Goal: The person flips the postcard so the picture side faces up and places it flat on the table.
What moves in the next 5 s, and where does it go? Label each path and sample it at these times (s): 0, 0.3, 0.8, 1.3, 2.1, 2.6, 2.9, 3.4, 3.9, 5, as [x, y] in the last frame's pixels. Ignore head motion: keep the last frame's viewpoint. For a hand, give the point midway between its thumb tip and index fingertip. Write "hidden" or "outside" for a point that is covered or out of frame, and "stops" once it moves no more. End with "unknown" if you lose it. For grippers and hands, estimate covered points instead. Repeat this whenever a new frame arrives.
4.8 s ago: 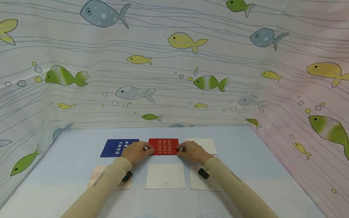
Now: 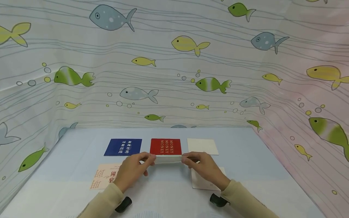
white postcard with blue circles: [168, 159] [168, 159] [166, 173] [165, 179] [164, 178] [165, 173] [165, 170] [165, 169] [165, 170] [170, 171]
left hand: [153, 159] [153, 162] [151, 179] [149, 189] [149, 189] [149, 184] [149, 181] [149, 179] [149, 180] [153, 168]
right hand: [179, 160] [178, 163] [177, 177] [176, 188] [175, 189] [175, 183] [174, 181] [174, 179] [175, 179] [181, 169]

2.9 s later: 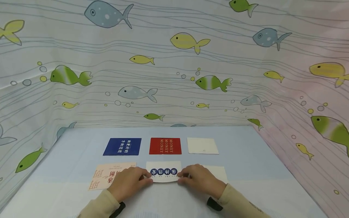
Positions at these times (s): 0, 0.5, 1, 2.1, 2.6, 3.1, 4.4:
white postcard with blue circles: [164, 172] [164, 171] [164, 173] [172, 175] stops
left hand: [148, 182] [148, 180] [148, 181] [152, 169] [170, 151] [181, 141] [186, 144]
right hand: [174, 181] [174, 180] [175, 180] [181, 169] [197, 156] [210, 149] [209, 146]

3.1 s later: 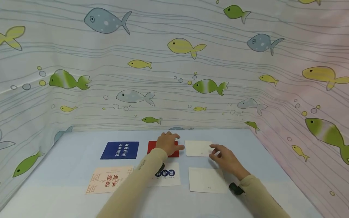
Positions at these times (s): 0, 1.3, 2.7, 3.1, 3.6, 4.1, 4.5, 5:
red postcard with Chinese characters and white back: [200, 148] [199, 148] [201, 148] [201, 149] [200, 146] [202, 140] [204, 143] [204, 149]
left hand: [179, 144] [184, 147] [185, 141] [187, 141] [188, 140] [190, 139] [192, 145] [192, 151]
right hand: [207, 152] [207, 148] [211, 144] [210, 145] [211, 141] [212, 139] [214, 143] [214, 152]

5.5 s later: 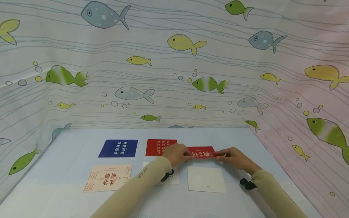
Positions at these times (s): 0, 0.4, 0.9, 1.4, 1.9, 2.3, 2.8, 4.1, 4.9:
left hand: [189, 160] [189, 162] [189, 159] [189, 155] [188, 155] [189, 153] [191, 159] [190, 171] [190, 170]
right hand: [212, 157] [211, 161] [211, 158] [210, 154] [210, 156] [211, 153] [215, 153] [218, 175] [221, 171]

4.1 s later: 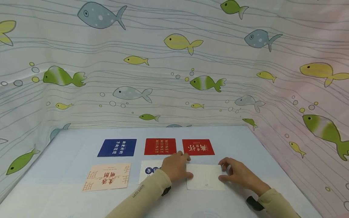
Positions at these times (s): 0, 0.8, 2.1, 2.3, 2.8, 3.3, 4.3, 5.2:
white postcard with dark Chinese characters: [206, 177] [207, 174] [208, 171] [207, 171] [207, 167] [209, 161] [207, 171] [205, 170]
left hand: [188, 169] [188, 168] [190, 162] [191, 162] [192, 160] [193, 160] [191, 178] [190, 178]
right hand: [216, 173] [219, 169] [220, 165] [220, 165] [221, 162] [222, 161] [220, 177] [217, 177]

